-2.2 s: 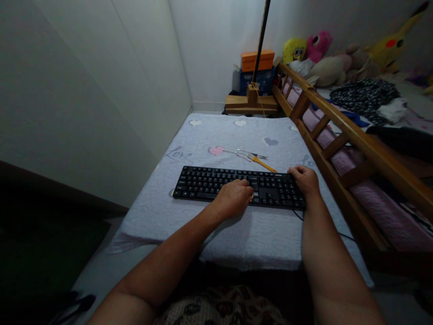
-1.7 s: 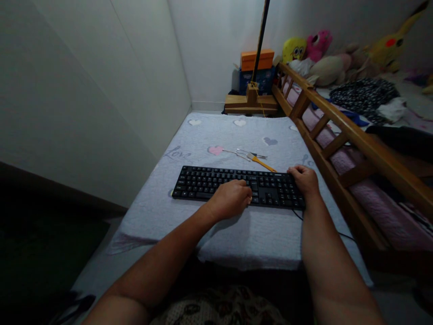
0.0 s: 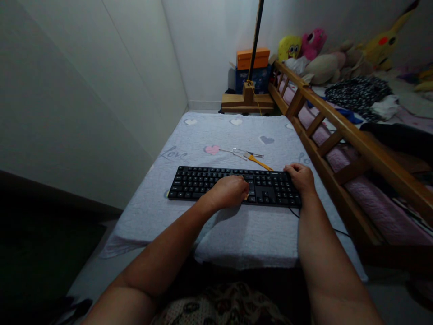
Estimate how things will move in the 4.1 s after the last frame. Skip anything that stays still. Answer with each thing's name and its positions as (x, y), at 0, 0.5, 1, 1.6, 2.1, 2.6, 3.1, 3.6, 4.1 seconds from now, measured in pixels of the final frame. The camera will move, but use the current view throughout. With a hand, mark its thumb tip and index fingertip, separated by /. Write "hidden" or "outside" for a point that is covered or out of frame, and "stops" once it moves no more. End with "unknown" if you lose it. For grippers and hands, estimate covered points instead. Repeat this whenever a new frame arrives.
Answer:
small orange cleaning cloth: (246, 196) (253, 174) (255, 187) (254, 200) (251, 204) (240, 189) (246, 179) (254, 186) (259, 186)
left hand: (243, 193)/(245, 198) (253, 172)/(251, 175) (254, 183)/(252, 188) (254, 199)/(252, 203) (251, 204)/(247, 208) (236, 189)/(241, 191) (244, 182)/(246, 179) (258, 180)/(256, 180) (263, 181)/(262, 181)
right hand: (286, 167)/(286, 173) (286, 167)/(286, 173) (286, 167)/(286, 173) (287, 167)/(287, 173) (287, 166)/(287, 172) (287, 166)/(287, 172) (295, 160)/(295, 160) (272, 184)/(261, 175) (266, 185)/(259, 180)

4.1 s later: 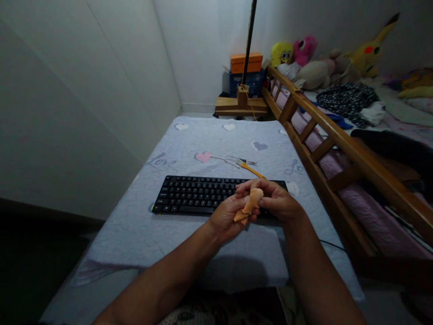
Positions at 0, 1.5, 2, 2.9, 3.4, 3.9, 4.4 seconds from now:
small orange cleaning cloth: (250, 203) (251, 178) (249, 182) (249, 191) (256, 180) (254, 189) (253, 190)
left hand: (255, 197)/(253, 196) (166, 167)/(166, 165) (171, 168)/(172, 167) stops
right hand: (257, 203)/(250, 196) (252, 178)/(250, 179) (250, 183)/(249, 184) (251, 190)/(248, 194) (258, 180)/(255, 179) (256, 189)/(253, 191) (255, 189)/(252, 190)

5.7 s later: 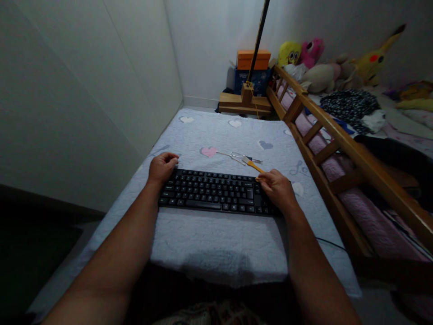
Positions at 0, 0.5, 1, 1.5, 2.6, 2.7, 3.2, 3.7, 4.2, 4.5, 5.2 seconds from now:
small orange cleaning cloth: (258, 180) (261, 177) (267, 180) (259, 179) (269, 180) (270, 180) (264, 179) (262, 185) (258, 186) stops
right hand: (260, 180)/(257, 180) (262, 179)/(259, 178) (268, 180)/(265, 180) (262, 181)/(259, 180) (270, 180)/(267, 181) (271, 180)/(268, 181) (266, 179)/(264, 179) (265, 186)/(262, 187) (261, 186)/(256, 187) stops

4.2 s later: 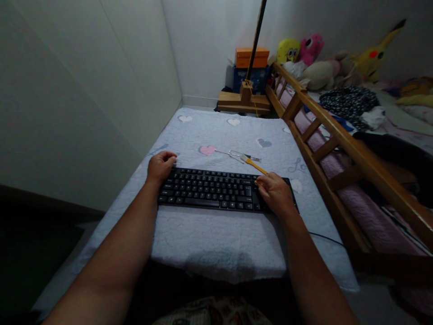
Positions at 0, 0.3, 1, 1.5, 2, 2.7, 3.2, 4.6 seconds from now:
small orange cleaning cloth: (256, 183) (259, 183) (257, 182) (263, 183) (255, 183) (266, 183) (267, 181) (256, 183)
right hand: (259, 183)/(255, 184) (261, 182)/(257, 183) (260, 183)/(256, 182) (265, 183)/(261, 184) (258, 183)/(254, 183) (269, 184)/(265, 183) (269, 182)/(266, 182) (258, 184)/(253, 184)

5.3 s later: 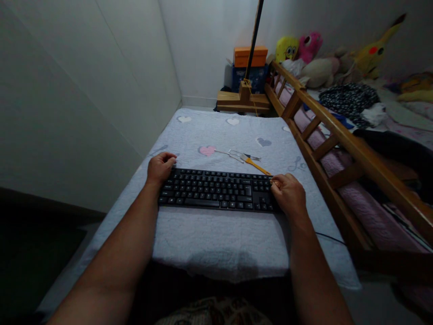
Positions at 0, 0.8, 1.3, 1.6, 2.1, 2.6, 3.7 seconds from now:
small orange cleaning cloth: (273, 181) (262, 186) (256, 187) (261, 188) (271, 186) (260, 188) (267, 186)
left hand: (174, 160)/(176, 159) (174, 160)/(176, 159) (175, 160)/(176, 159) (175, 159)/(176, 159) (174, 160)/(176, 159) (174, 160)/(175, 159) (164, 162)/(167, 156)
right hand: (274, 183)/(270, 182) (266, 188)/(261, 188) (258, 188)/(255, 188) (265, 189)/(261, 189) (272, 187)/(268, 187) (263, 190)/(259, 191) (269, 188)/(265, 188)

